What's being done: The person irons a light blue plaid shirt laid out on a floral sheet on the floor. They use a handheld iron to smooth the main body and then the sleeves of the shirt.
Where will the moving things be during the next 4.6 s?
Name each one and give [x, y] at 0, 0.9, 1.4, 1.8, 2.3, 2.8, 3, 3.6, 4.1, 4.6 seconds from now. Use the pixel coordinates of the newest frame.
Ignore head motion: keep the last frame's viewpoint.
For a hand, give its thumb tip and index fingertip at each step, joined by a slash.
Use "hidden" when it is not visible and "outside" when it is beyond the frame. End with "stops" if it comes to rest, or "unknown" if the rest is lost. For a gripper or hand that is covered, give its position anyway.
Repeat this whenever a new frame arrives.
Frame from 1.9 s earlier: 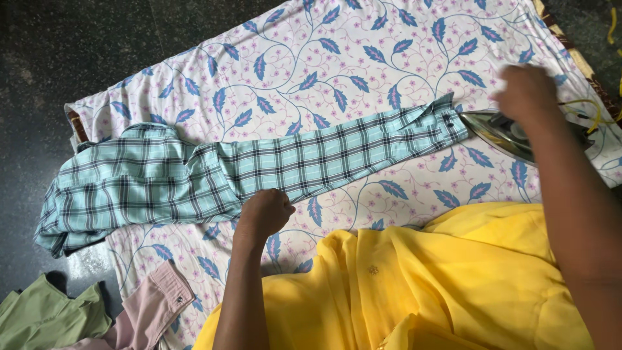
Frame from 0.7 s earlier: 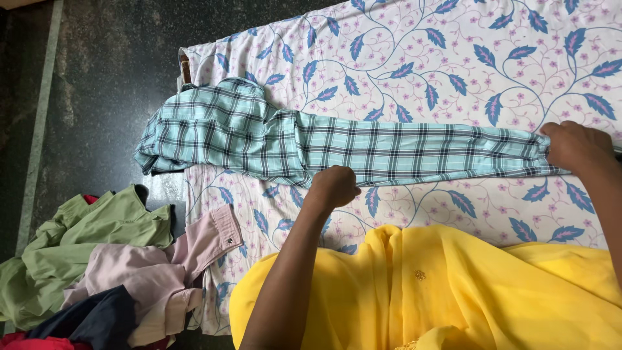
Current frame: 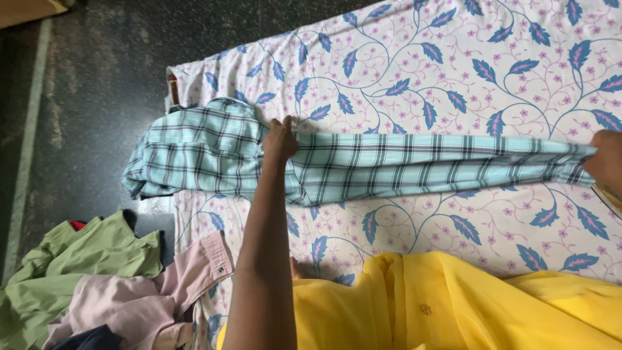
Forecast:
light blue plaid shirt: [292, 165] [251, 97] [256, 90] [280, 110] [293, 106] [297, 75] [294, 16] [317, 160] stops
left hand: [287, 141]/[288, 117] [224, 111]/[224, 103] [214, 99]/[215, 94] [222, 77]/[222, 74] [262, 65]/[256, 61] [255, 36]/[249, 32] [238, 42]/[233, 44] [306, 211]/[307, 206] [384, 201]/[387, 193] [432, 174]/[433, 152]
right hand: [583, 158]/[585, 148] [492, 133]/[496, 120] [490, 72]/[493, 74] outside [562, 126]/[570, 101] outside outside outside [621, 150]/outside outside

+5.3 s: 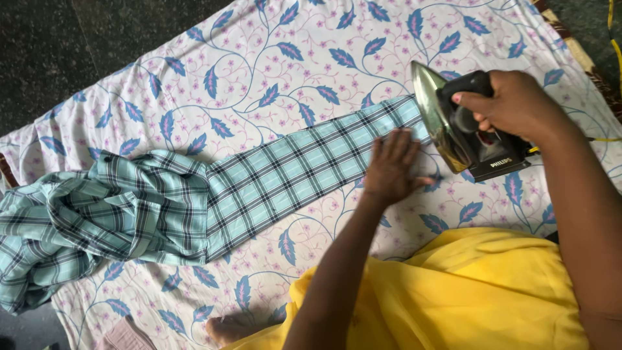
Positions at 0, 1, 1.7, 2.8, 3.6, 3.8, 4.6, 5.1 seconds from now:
black and chrome iron: [466, 124] [459, 164] [344, 164] [331, 218] [259, 208] [255, 215] [240, 220] [205, 247]
left hand: [429, 180]/[414, 141] [307, 229]/[288, 206] [255, 269]/[232, 239] [173, 284]/[167, 278] outside outside outside outside
right hand: [458, 103]/[474, 108] [433, 136]/[456, 125] [333, 139]/[354, 136] [324, 187]/[346, 172] [258, 162]/[284, 130] [255, 173]/[279, 144] [245, 182]/[271, 188] [219, 207]/[238, 209]

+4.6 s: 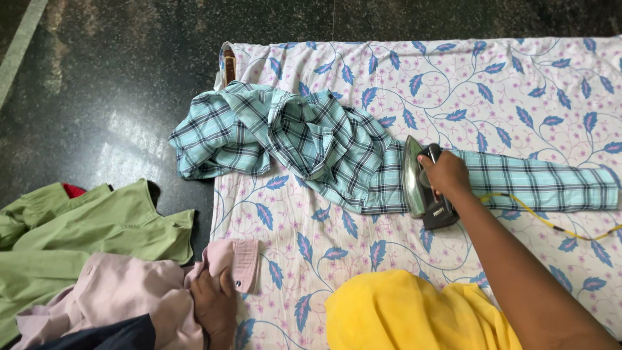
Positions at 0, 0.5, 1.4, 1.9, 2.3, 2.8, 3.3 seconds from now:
black and chrome iron: [428, 183] [399, 188] [392, 169] [374, 189] [381, 162] [399, 202] [417, 151]
left hand: [227, 269]/[207, 265] [229, 269]/[211, 267] [225, 273]/[207, 272] [315, 148]/[292, 141] [312, 140]/[306, 132] [338, 130]/[342, 125] [345, 131]/[351, 127]
right hand: [417, 159]/[434, 177] [394, 165]/[404, 176] [391, 141]/[398, 152] [367, 163]/[375, 173] [377, 132]/[383, 144] [387, 180]/[400, 191] [410, 127]/[424, 136]

